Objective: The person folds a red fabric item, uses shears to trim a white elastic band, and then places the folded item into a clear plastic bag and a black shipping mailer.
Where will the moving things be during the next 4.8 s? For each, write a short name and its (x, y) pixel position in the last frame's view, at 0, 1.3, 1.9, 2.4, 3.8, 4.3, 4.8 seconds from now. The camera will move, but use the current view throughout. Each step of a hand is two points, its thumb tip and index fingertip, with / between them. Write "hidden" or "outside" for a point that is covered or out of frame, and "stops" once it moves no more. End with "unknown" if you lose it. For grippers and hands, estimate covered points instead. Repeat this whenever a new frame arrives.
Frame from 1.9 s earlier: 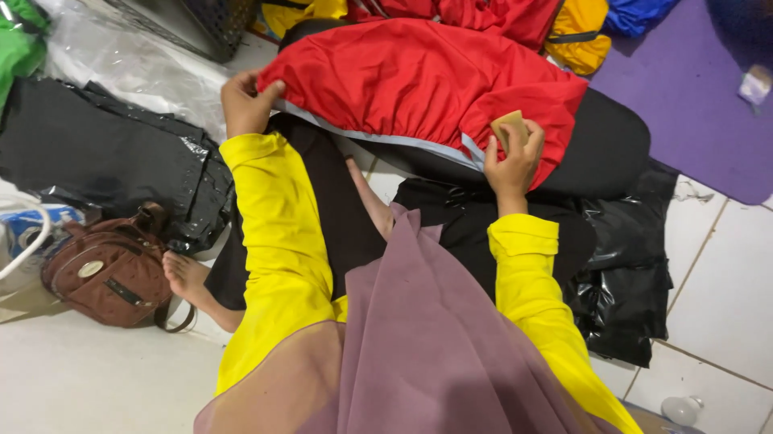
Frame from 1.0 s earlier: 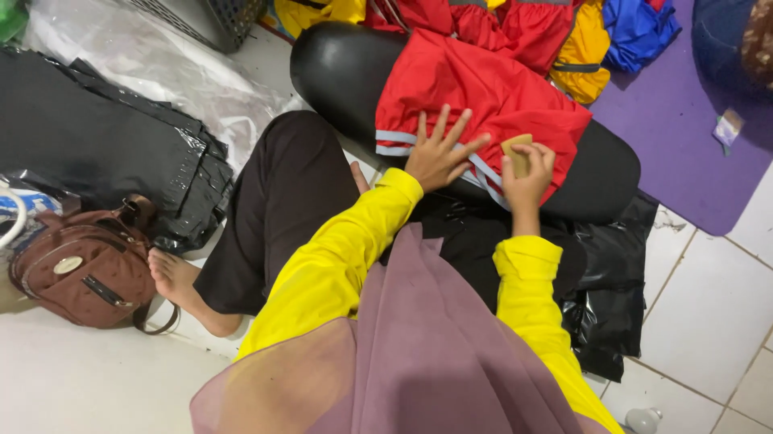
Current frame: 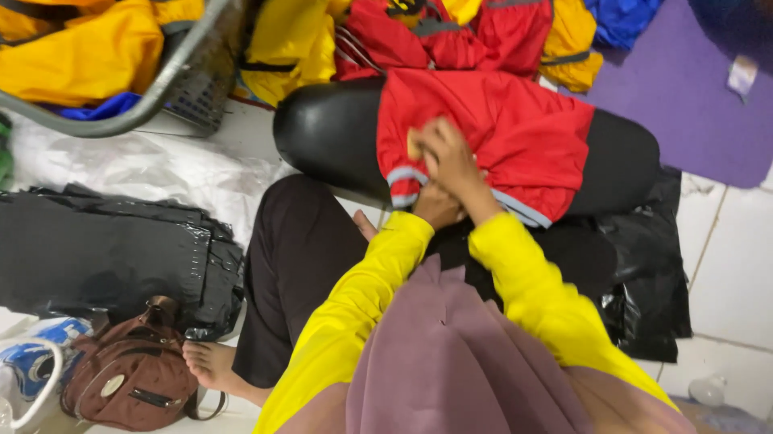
red fabric cover with grey trim: (486, 139) (468, 133) (458, 133) (448, 132) (411, 140) (402, 142) (400, 154)
small yellowish sponge pad: (414, 143) (540, 187) (482, 183) (472, 175) (403, 154) (387, 148) (408, 146)
left hand: (470, 200)/(464, 188) (505, 218)/(500, 180) (488, 199)/(472, 188) (491, 219)/(480, 187) (385, 174)/(368, 149) (373, 177)/(334, 172) (374, 175)/(346, 177)
right hand: (422, 147)/(416, 141) (514, 183)/(547, 164) (466, 186)/(466, 153) (468, 183)/(465, 157) (400, 163)/(405, 139) (382, 147)/(386, 139) (400, 144)/(403, 138)

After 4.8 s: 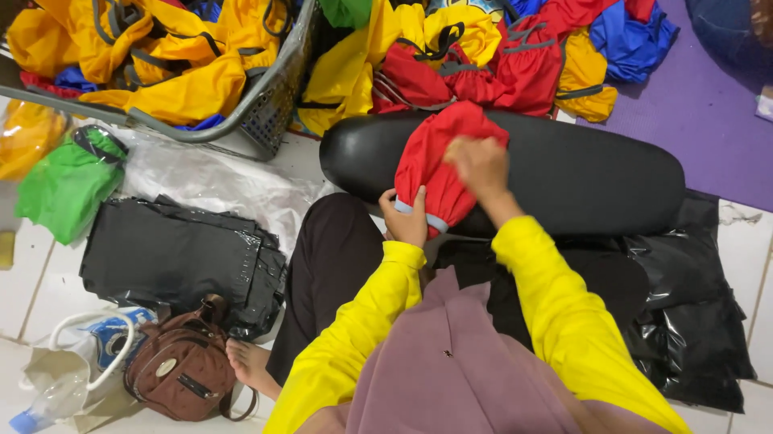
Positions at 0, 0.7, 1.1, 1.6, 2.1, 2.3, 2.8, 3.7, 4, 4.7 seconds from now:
red fabric cover with grey trim: (444, 163) (505, 161) (515, 158) (509, 165) (503, 170) (498, 173) (507, 173) (492, 187) (492, 186) (499, 178)
small yellowish sponge pad: (452, 153) (564, 208) (487, 183) (463, 176) (481, 195) (581, 175) (549, 179) (496, 185) (514, 194) (567, 181)
left hand: (421, 184)/(397, 188) (490, 187)/(493, 185) (485, 210)/(491, 205) (479, 217)/(488, 210) (479, 226)/(486, 218) (483, 226)/(498, 208) (484, 248)/(487, 185) (490, 208)/(494, 184) (482, 197)/(448, 155) (497, 209)/(502, 203)
right hand: (445, 152)/(447, 147) (580, 203)/(575, 192) (490, 188)/(493, 177) (461, 184)/(461, 172) (478, 204)/(474, 193) (580, 187)/(582, 170) (496, 225)/(502, 213) (502, 188)/(501, 183) (517, 193)/(523, 185) (581, 180)/(588, 170)

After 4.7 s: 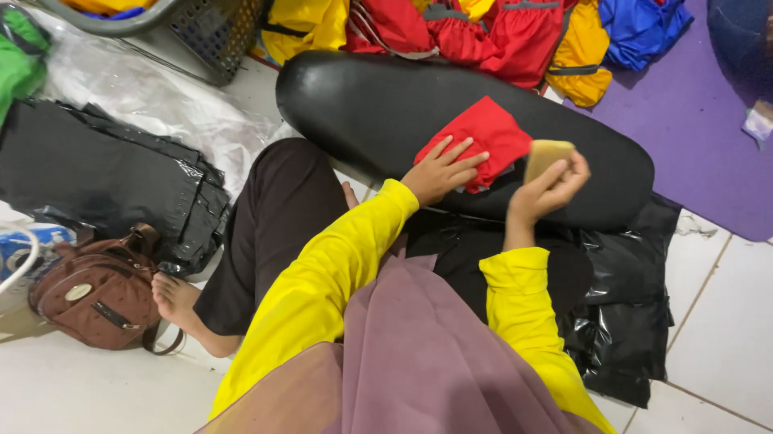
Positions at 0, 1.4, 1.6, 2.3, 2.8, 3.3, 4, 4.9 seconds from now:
red fabric cover with grey trim: (479, 141) (481, 143) (486, 148) (485, 156) (486, 163) (479, 163) (484, 158) (465, 125)
clear plastic bag: hidden hidden hidden hidden (143, 71) (354, 97) (377, 105) (313, 124)
left hand: (470, 174)/(476, 169) (558, 369)/(600, 370) (521, 397)/(561, 399) (229, 100)/(216, 91) (174, 83)/(188, 87) (347, 91)/(373, 89) (328, 93)/(324, 80) (232, 133)/(215, 102)
right hand: (562, 161)/(572, 152) (493, 144)/(505, 139) (497, 148)/(512, 146) (496, 156)/(509, 150) (495, 162)/(509, 159) (489, 161)/(508, 156) (492, 158)/(512, 154) (466, 118)/(476, 109)

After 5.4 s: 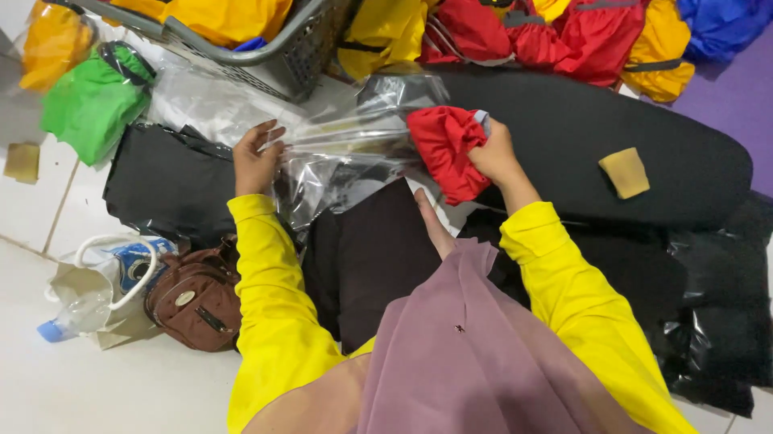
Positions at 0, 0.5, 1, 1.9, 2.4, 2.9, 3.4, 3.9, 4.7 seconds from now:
red fabric cover with grey trim: (448, 149) (542, 196) (580, 192) (508, 186) (524, 188) (509, 146) (490, 103) (489, 110) (517, 120)
clear plastic bag: (362, 127) (449, 116) (454, 122) (494, 117) (500, 135) (495, 135) (481, 120) (481, 122) (559, 102)
clear plastic bag: (312, 190) (254, 193) stops
left hand: (281, 146)/(274, 121) (377, 127)/(365, 98) (520, 145)/(523, 117) (479, 178)/(450, 175) (489, 174)/(478, 179) (493, 183)/(488, 185) (469, 185)/(475, 186) (476, 184)/(478, 185) (519, 83)/(514, 76)
right hand: (457, 139)/(462, 124) (545, 193)/(558, 181) (623, 191)/(649, 178) (537, 175)/(539, 171) (541, 229)/(567, 199) (499, 193)/(495, 173) (481, 172)/(484, 136) (536, 176)/(526, 156) (605, 126)/(644, 82)

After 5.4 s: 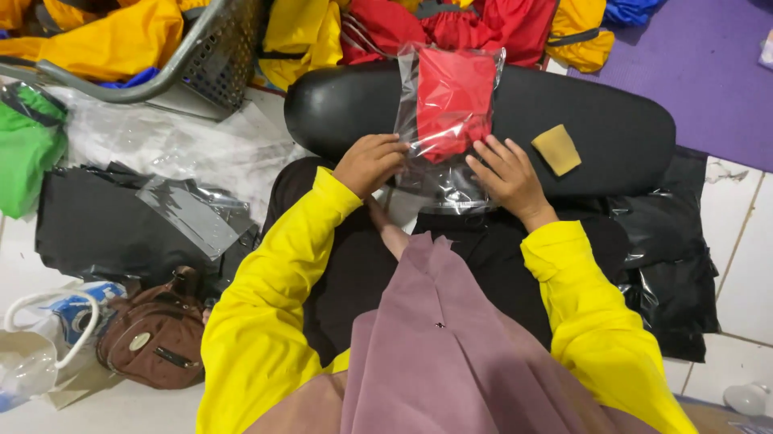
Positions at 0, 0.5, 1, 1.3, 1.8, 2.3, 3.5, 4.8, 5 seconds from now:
red fabric cover with grey trim: (453, 102) (447, 114) (451, 115) (441, 99) (440, 88) (437, 97) (447, 121) stops
clear plastic bag: (447, 121) (444, 112) (446, 113) (439, 99) (438, 88) (435, 99) (441, 117) (452, 122) (450, 122)
clear plastic bag: (196, 216) (196, 216) (196, 216) (196, 216) (196, 216) (196, 216) (196, 216) (195, 178) (196, 136)
left hand: (408, 167)/(402, 162) (389, 123)/(381, 112) (462, 139)/(470, 97) (451, 138)/(460, 96) (445, 132)/(457, 90) (447, 136)/(455, 97) outside (241, 150)/(199, 145) (237, 138)/(214, 115)
right hand: (471, 172)/(467, 156) (479, 130)/(470, 140) (483, 111)/(500, 77) (446, 103)/(458, 66) (439, 103)/(455, 63) (439, 106)/(452, 70) (455, 113)/(471, 86) (416, 136)/(426, 93) (415, 137)/(425, 93)

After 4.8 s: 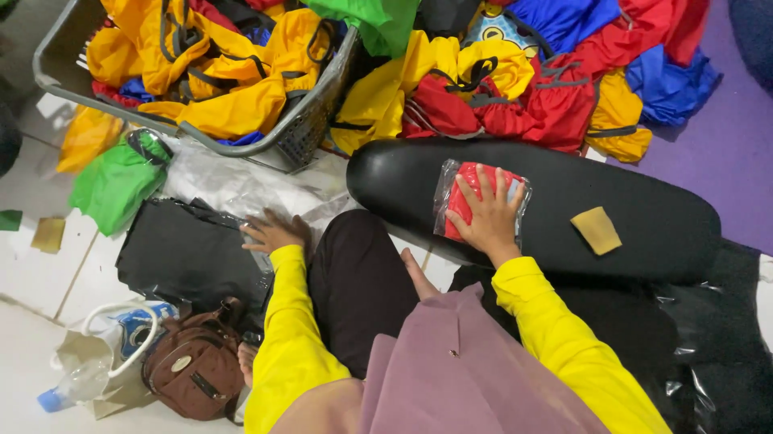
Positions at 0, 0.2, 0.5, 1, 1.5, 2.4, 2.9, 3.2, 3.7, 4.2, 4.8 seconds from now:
red fabric cover with grey trim: (483, 203) (480, 202) (483, 205) (486, 203) (494, 212) (494, 212) (494, 212) (480, 198) (480, 199) (538, 210) (473, 224)
clear plastic bag: (481, 203) (479, 202) (482, 205) (484, 203) (494, 213) (494, 213) (494, 213) (484, 200) (483, 200) (537, 210) (475, 225)
clear plastic bag: (256, 235) (263, 201) hidden hidden hidden hidden hidden hidden hidden hidden hidden
black shipping mailer: (193, 253) (193, 253) (193, 253) (202, 256) (373, 238) (439, 240) (442, 152) (418, 150) (425, 145) (420, 144) (426, 141)
left hand: (297, 214)/(264, 208) (295, 205)/(280, 186) (273, 189)/(236, 168) (258, 259)/(251, 253) (381, 222)/(391, 217) (403, 208)/(415, 207) (410, 196)/(381, 149) (415, 198)/(401, 163) (412, 193)/(411, 180) (415, 187)/(415, 185) (447, 198)/(446, 199)
right hand: (447, 213)/(457, 177) (447, 214)/(457, 177) (450, 213)/(460, 178) (452, 211)/(462, 177) (428, 274)/(428, 216) (480, 200)/(509, 157) (495, 135)/(537, 99) (504, 198)/(542, 187) (483, 201)/(506, 181) (579, 219)/(587, 198) (490, 221)/(505, 210)

